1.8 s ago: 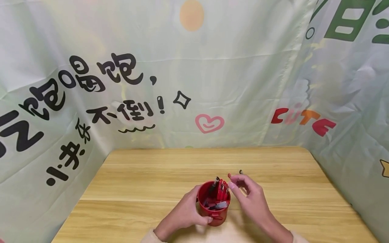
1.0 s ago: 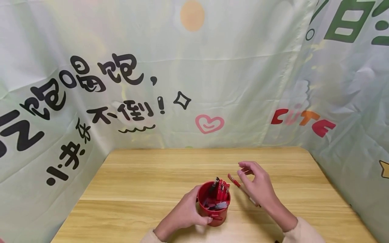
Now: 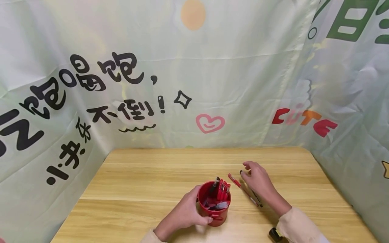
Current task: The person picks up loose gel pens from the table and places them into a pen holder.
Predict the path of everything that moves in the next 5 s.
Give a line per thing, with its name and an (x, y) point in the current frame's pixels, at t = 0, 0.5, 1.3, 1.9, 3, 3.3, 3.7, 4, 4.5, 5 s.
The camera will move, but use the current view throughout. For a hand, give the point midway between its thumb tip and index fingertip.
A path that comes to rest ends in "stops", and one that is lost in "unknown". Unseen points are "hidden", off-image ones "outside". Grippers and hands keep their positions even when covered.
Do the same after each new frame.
black gel pen: (250, 188) (250, 188) (249, 188) (249, 188) (250, 186) (246, 187) (241, 189) hidden hidden hidden
right hand: (246, 169) (246, 171) (246, 173) (246, 173) (246, 166) (246, 164) (244, 162) (243, 162) (244, 160) (246, 158)

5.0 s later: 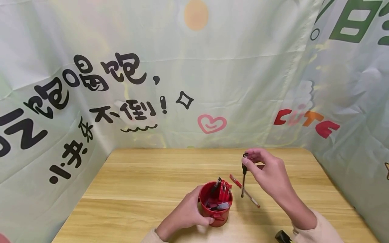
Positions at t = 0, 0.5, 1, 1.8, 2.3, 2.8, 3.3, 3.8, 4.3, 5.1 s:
black gel pen: (244, 175) (243, 174) (239, 174) (230, 183) (228, 190) (227, 192) stops
right hand: (247, 158) (250, 157) (249, 157) (238, 171) (233, 179) (230, 186) (229, 190) (229, 191) (230, 190) (236, 176)

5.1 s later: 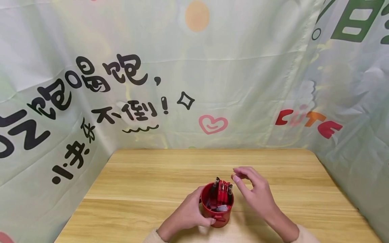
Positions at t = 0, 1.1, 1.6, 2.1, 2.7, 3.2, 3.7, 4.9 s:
red gel pen: (233, 178) (233, 178) (233, 178) (247, 193) (247, 193) (246, 187) (246, 182) (241, 163)
right hand: (237, 176) (236, 173) (237, 176) (239, 181) (240, 182) (239, 171) (239, 165) (247, 151)

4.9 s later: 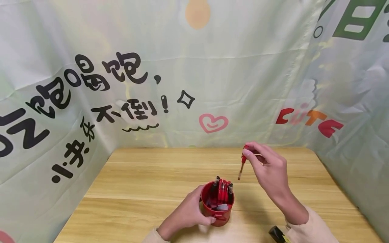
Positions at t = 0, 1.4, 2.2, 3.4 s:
red gel pen: (243, 163) (235, 187) (233, 197) hidden
right hand: (247, 151) (244, 177) (241, 188) unknown

